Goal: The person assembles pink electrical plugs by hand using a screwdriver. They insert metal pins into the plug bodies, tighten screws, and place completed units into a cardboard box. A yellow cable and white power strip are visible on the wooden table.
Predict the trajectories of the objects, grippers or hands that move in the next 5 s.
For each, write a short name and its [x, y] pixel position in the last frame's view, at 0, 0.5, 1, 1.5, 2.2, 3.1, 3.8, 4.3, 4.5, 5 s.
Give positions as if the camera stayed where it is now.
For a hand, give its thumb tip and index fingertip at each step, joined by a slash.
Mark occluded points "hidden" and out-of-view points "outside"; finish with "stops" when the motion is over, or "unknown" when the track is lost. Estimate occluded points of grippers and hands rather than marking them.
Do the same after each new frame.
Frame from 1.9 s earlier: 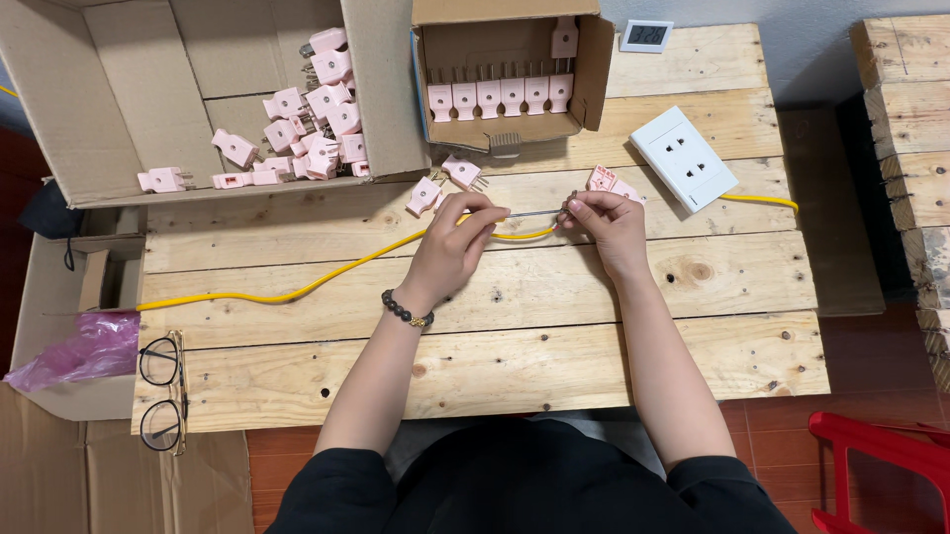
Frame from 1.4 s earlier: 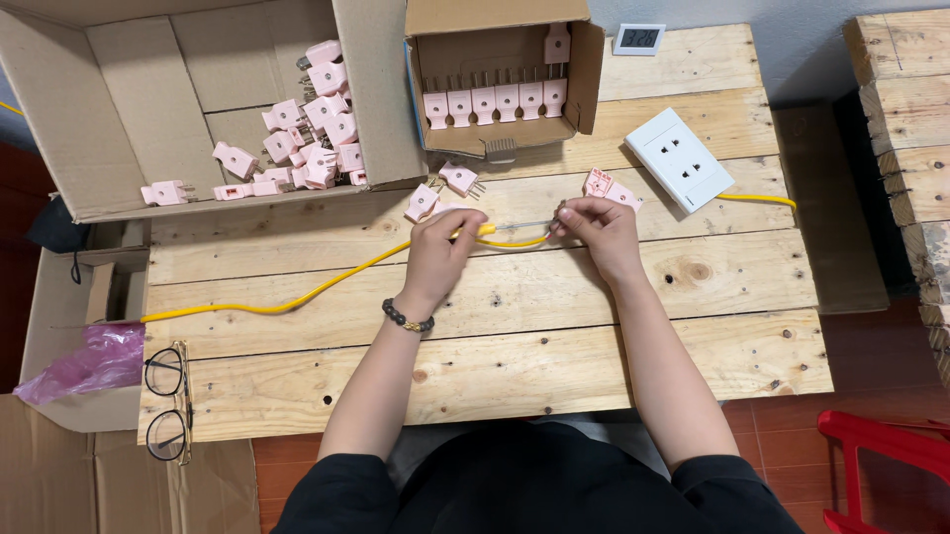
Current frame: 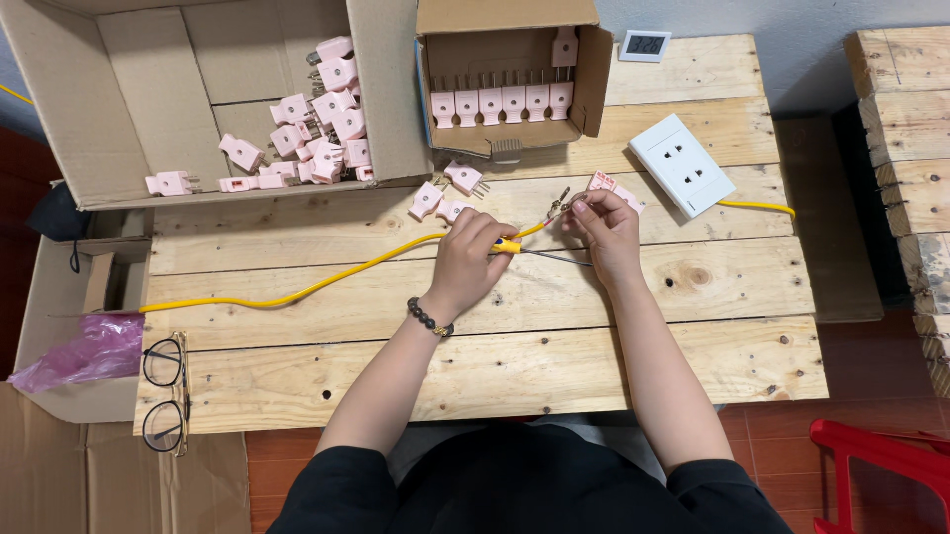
yellow and blue screwdriver: [517, 248] [514, 243] [517, 253] [522, 264] [498, 223] [498, 224] [502, 222] [503, 224] [499, 221] [504, 258]
left hand: [513, 243]/[512, 235] [508, 240]/[509, 233] [514, 245]/[514, 239] [518, 253]/[519, 246] [495, 227]/[501, 214] [489, 229]/[500, 214] [496, 223]/[500, 217] [500, 227]/[503, 220] [501, 228]/[497, 218] [505, 240]/[502, 238]
right hand: [574, 199]/[575, 200] [554, 216]/[560, 216] [571, 203]/[565, 198] [567, 207]/[560, 206] [571, 203]/[566, 201] [570, 202]/[567, 199] [569, 200]/[567, 197] [571, 198]/[569, 194] [572, 198]/[570, 194] [569, 204]/[565, 205]

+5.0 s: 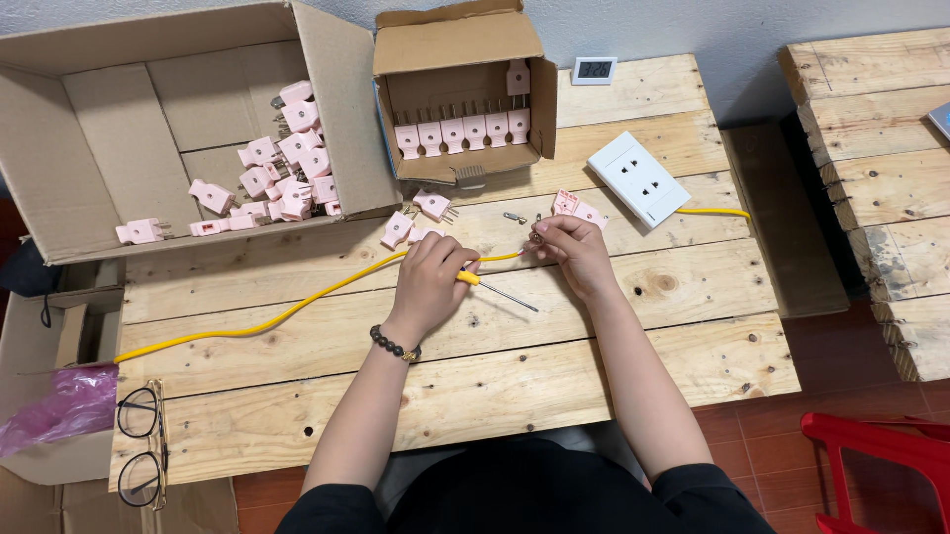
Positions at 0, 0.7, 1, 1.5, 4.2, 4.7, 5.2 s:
yellow and blue screwdriver: [477, 280] [474, 295] [476, 291] [480, 306] [501, 274] stops
yellow cable: [327, 291] [330, 305] [330, 301] [329, 312] [338, 314] stops
right hand: [535, 224]/[532, 225] [539, 233]/[539, 236] [540, 236]/[539, 238] [548, 220]/[543, 224] [559, 207]/[556, 209] stops

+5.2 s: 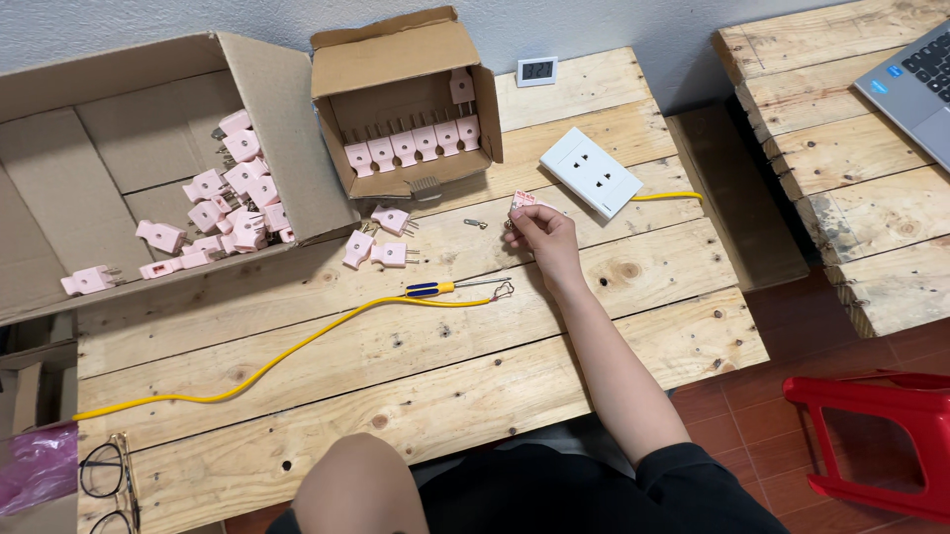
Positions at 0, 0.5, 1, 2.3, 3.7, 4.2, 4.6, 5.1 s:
pink plug body half: [549, 213] [549, 213] [549, 213] [540, 215] [492, 246] [493, 246] [484, 274] [481, 280]
metal plug pin: hidden hidden hidden [488, 274] [457, 301] [456, 299] [465, 276] [470, 281]
left hand: outside/[384, 521] [398, 529]/outside [530, 371]/[510, 356] [470, 275]/[474, 272] [452, 276]/[461, 272] [453, 303]/[455, 297] [455, 278]/[467, 273] [460, 283]/[467, 281]
right hand: [513, 214]/[511, 218] [511, 214]/[510, 221] [488, 239]/[486, 236] [533, 224]/[548, 204] [481, 263]/[473, 243] [482, 265]/[474, 242] [473, 298]/[461, 274] [475, 294]/[463, 286]

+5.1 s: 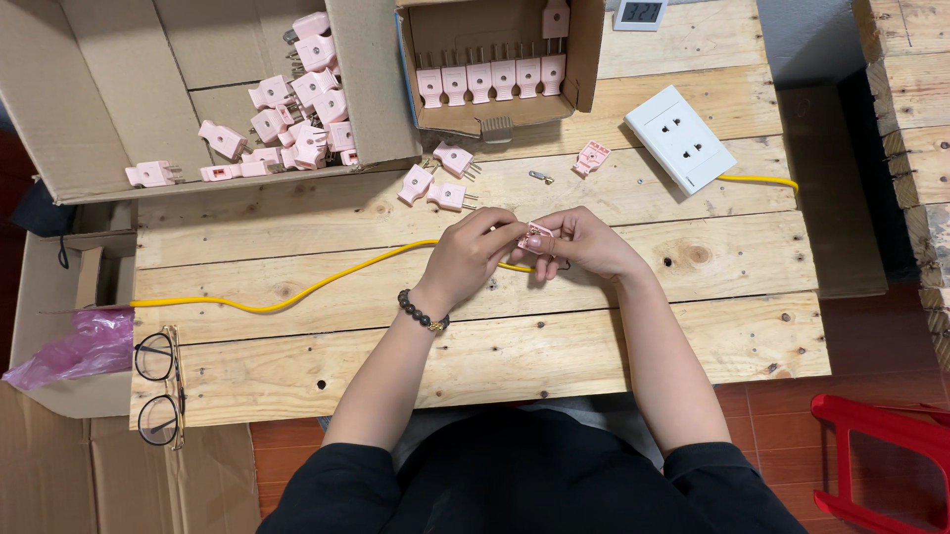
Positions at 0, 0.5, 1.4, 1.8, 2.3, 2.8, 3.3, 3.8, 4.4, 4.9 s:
yellow and blue screwdriver: [520, 236] [520, 236] [518, 209] [515, 213] [517, 214] [515, 218] [514, 209] [512, 208] [507, 205] [500, 227]
pink plug body half: [537, 234] [541, 223] [597, 172] [591, 180] [587, 180] [584, 183] [581, 183] [585, 185] [577, 173] [563, 196]
metal plug pin: [527, 233] [528, 223] [583, 163] [579, 167] [577, 168] [572, 172] [571, 170] [574, 169] [573, 160] [562, 172]
left hand: [516, 233]/[523, 233] [512, 230]/[521, 217] [514, 222]/[511, 207] [506, 216]/[510, 218] [513, 221]/[511, 209] [503, 219]/[501, 209] [508, 218]/[509, 206] [503, 214]/[506, 208] [514, 222]/[499, 198] [500, 214]/[504, 185]
right hand: [528, 248]/[515, 238] [533, 226]/[521, 227] [578, 169]/[578, 153] [573, 177]/[576, 157] [578, 183]/[581, 159] [574, 187]/[575, 164] [575, 191]/[576, 166] [568, 183]/[569, 166] [570, 165]/[550, 167] [566, 183]/[543, 191]

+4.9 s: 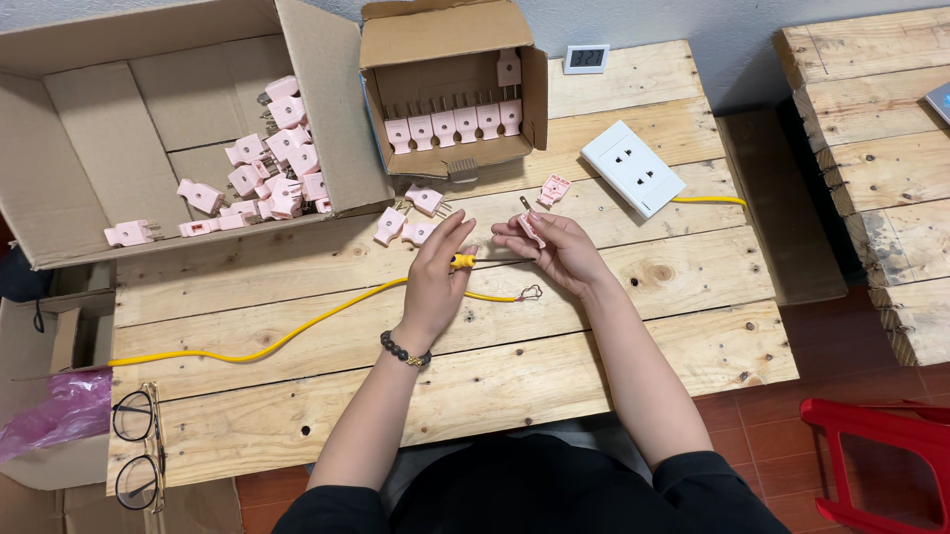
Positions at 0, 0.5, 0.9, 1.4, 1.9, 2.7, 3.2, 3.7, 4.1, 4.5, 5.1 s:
yellow and blue screwdriver: [472, 261] [483, 256] [483, 252] [470, 267] [465, 278] [471, 273] [474, 275] [487, 218] [482, 217] [482, 205] [485, 205]
pink plug body half: [530, 228] [529, 233] [530, 234] [517, 241] [514, 252] [512, 256] [513, 251] [537, 211] stops
metal plug pin: [501, 221] [497, 234] [494, 243] [486, 244] [494, 250] [496, 255] [496, 254] [527, 202] stops
metal plug pin: [525, 206] [522, 208] [521, 209] [507, 223] [499, 236] [500, 245] [499, 244] [539, 200] stops
left hand: [470, 250]/[472, 222] [490, 261]/[495, 233] [489, 259]/[491, 234] [472, 248]/[480, 238] [482, 252]/[490, 247] [484, 254]/[494, 253] [480, 252]/[491, 249] [465, 243]/[456, 218] [474, 252]/[478, 236] stops
right hand: [530, 216]/[510, 224] [532, 216]/[510, 224] [530, 219]/[506, 227] [514, 229]/[505, 248] [516, 230]/[497, 252] [504, 244]/[499, 270] [494, 265]/[488, 265] [523, 214]/[521, 198] [532, 210]/[532, 193] stops

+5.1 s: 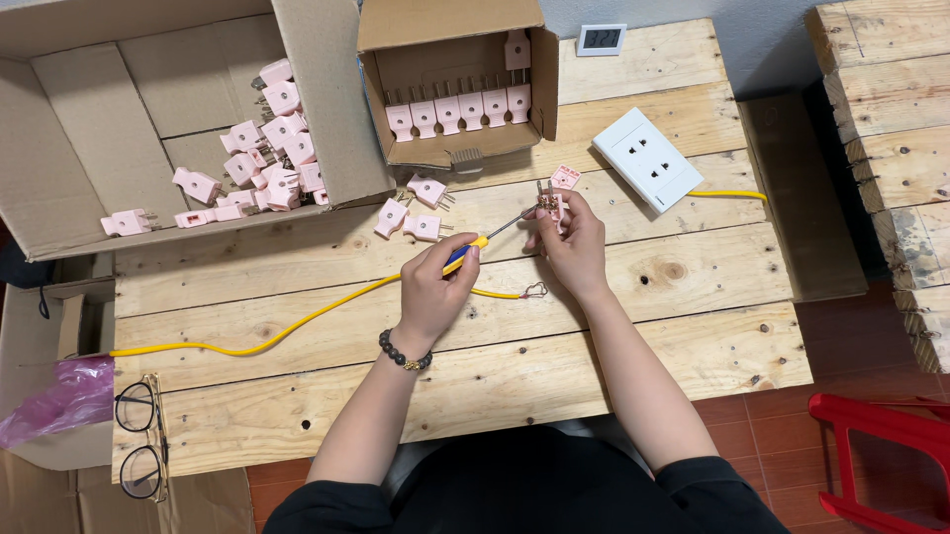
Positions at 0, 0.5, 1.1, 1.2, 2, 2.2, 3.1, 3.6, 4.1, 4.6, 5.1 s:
pink plug body half: [552, 208] [550, 209] [549, 217] [550, 215] [551, 216] [581, 198] [603, 183] [537, 216] [522, 237] [518, 240] [602, 187]
metal plug pin: [540, 196] [538, 197] [532, 202] [533, 200] [534, 201] [573, 194] hidden hidden hidden hidden hidden
metal plug pin: [551, 194] [547, 195] [538, 199] [541, 198] [540, 198] [582, 192] hidden hidden hidden hidden hidden
left hand: [472, 248]/[476, 237] [473, 249]/[476, 241] [468, 246]/[470, 237] [470, 249]/[477, 238] [473, 248]/[477, 230] [466, 246]/[479, 232] [546, 209]/[528, 201] [516, 220]/[522, 213] [507, 233]/[513, 233] [503, 230]/[504, 215] [555, 210]/[563, 192]
right hand: [540, 209]/[541, 192] [538, 212]/[539, 195] [543, 218]/[542, 200] [543, 217]/[543, 200] [545, 218]/[544, 201] [561, 203]/[564, 186] [591, 176]/[586, 174] [528, 221]/[520, 214] [507, 253]/[498, 244] [506, 243]/[496, 244] [599, 169]/[589, 165]

